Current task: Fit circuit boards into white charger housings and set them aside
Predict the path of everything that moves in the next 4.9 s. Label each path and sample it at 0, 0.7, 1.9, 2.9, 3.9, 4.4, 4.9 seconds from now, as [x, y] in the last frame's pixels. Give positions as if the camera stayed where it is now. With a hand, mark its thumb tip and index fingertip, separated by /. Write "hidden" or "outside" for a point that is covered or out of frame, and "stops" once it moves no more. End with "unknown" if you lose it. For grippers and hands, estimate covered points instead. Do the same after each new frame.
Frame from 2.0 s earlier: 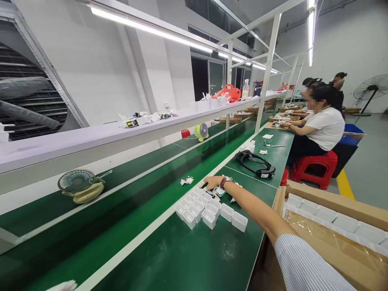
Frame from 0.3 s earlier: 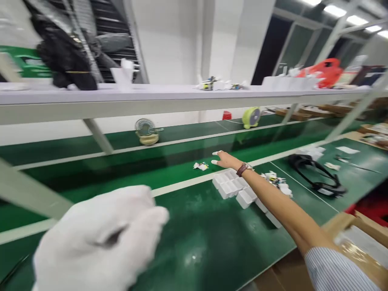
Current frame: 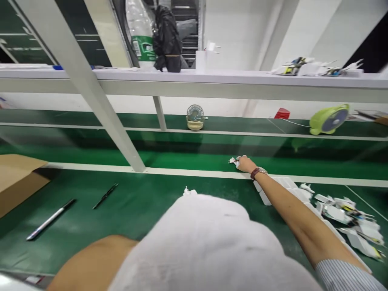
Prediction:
circuit board with white plug: [236, 162] [241, 195] stops
right hand: [234, 164]/[235, 160] [237, 225]/[232, 220] [265, 214]/[261, 218] [342, 199]/[347, 199] [351, 216]/[347, 217] [348, 215]/[350, 216] [346, 204]/[342, 196]

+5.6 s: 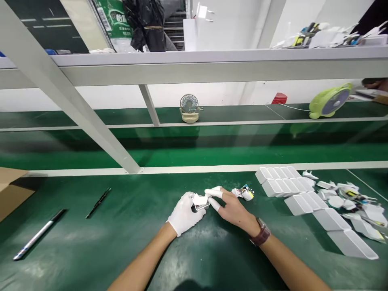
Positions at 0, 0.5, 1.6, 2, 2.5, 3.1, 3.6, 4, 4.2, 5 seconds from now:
white charger with plug cap: [201, 202] [200, 204] [204, 204] [201, 205] [202, 203] [203, 201] [203, 203] [206, 206] [206, 207] [207, 211]
left hand: [201, 209]/[200, 202] [207, 223]/[204, 191] [201, 203]/[202, 199] [196, 196]/[200, 201] [194, 192]/[199, 195] [180, 190]/[189, 186] [190, 193]/[195, 189] [212, 216]/[206, 194] stops
right hand: [211, 201]/[204, 191] [207, 214]/[207, 197] [209, 210]/[208, 203] [209, 212]/[208, 206] [210, 214]/[201, 204] [211, 213]/[202, 206] [208, 213]/[202, 203] [212, 202]/[206, 201] [211, 203]/[206, 203] [212, 203]/[203, 201]

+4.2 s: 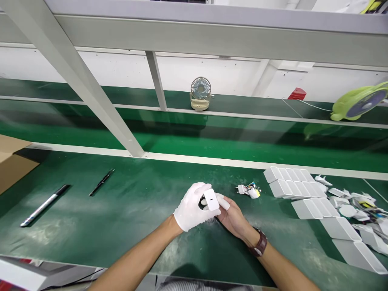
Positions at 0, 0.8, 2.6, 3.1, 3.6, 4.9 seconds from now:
white charger with plug cap: [211, 200] [212, 204] [212, 186] [197, 186] [194, 195] [198, 196]
black tweezers: [102, 182] [102, 182] [223, 180] [220, 173] [221, 200] [217, 206]
left hand: [216, 210]/[211, 187] [214, 210]/[213, 188] [220, 193]/[209, 174] [197, 171]/[203, 176] [192, 177]/[196, 186] [191, 176]/[200, 185]
right hand: [218, 197]/[211, 196] [218, 197]/[208, 193] [249, 187]/[245, 177] [245, 180]/[240, 174] [213, 204]/[211, 196] [216, 206]/[215, 203]

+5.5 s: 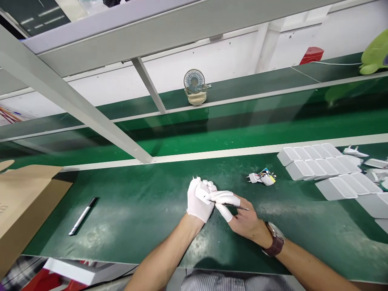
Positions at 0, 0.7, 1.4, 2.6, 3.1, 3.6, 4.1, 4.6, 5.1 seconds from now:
white charger with plug cap: [202, 192] [205, 193] [205, 193] [206, 192] [207, 194] [206, 192] [204, 189] [208, 187] [213, 195]
black tweezers: [229, 204] [223, 202] [218, 196] [219, 199] [217, 197] [223, 196] [233, 190] [246, 181] [213, 196]
left hand: [201, 178]/[203, 185] [204, 179]/[203, 186] [205, 179]/[204, 187] [202, 176]/[204, 186] [207, 178]/[204, 189] [203, 174]/[204, 183] [195, 173]/[201, 184] [229, 190]/[217, 185] [209, 194]/[210, 182]
right hand: [219, 208]/[215, 200] [220, 205]/[213, 199] [216, 204]/[209, 198] [220, 202]/[214, 198] [220, 202]/[211, 200] [221, 197]/[215, 195] [228, 192]/[226, 186] [237, 181]/[230, 177] [225, 205]/[218, 197]

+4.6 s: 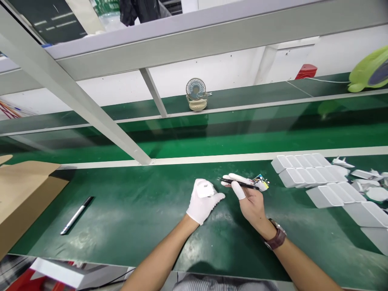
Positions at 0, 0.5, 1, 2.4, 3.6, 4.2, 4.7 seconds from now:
white charger with plug cap: [205, 190] [231, 226] [209, 207] [204, 221] [251, 206] [253, 185] [198, 138]
black tweezers: [239, 184] [208, 195] [138, 181] [121, 194] [123, 190] stops
left hand: [224, 194]/[213, 188] [205, 195]/[207, 185] [141, 181]/[137, 181] [121, 195]/[125, 193] [219, 199]/[217, 181] [214, 188]/[211, 178] [186, 148]/[181, 144]
right hand: [233, 185]/[226, 181] [220, 207]/[213, 198] [219, 207]/[214, 188] [221, 204]/[216, 196] [229, 187]/[220, 194] [222, 195]/[220, 179] [226, 193]/[221, 178]

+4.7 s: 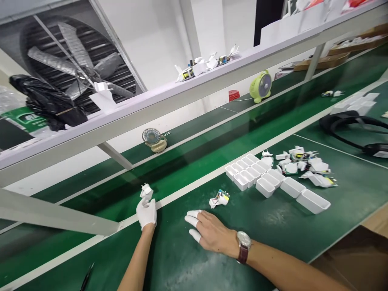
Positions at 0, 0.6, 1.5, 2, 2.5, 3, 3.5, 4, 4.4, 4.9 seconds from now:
white charger with plug cap: [146, 193] [17, 269] stops
circuit board with white plug: [219, 199] [211, 196] [206, 229] [192, 221] [192, 217] [203, 212] [196, 216] [190, 226] [188, 230] [189, 230]
empty white charger housing: [265, 188] [265, 188] [230, 196] [188, 209] [169, 220] [175, 222] [185, 230] [185, 230] [186, 232] [186, 234]
left hand: [155, 198]/[150, 195] [218, 198]/[213, 187] [208, 224]/[206, 211] [185, 227]/[174, 205] [173, 221]/[169, 216] [183, 228]/[172, 210] [192, 238]/[184, 215] [194, 237]/[184, 215] [196, 238]/[186, 217] [197, 238]/[187, 220]
right hand: [193, 230]/[184, 218] [240, 194]/[240, 190] [240, 206]/[243, 208] [200, 215]/[200, 216] [194, 225]/[192, 219] [207, 218]/[198, 202] [202, 222]/[189, 208] [199, 231]/[186, 221] [200, 232]/[184, 225] [201, 234]/[184, 226]

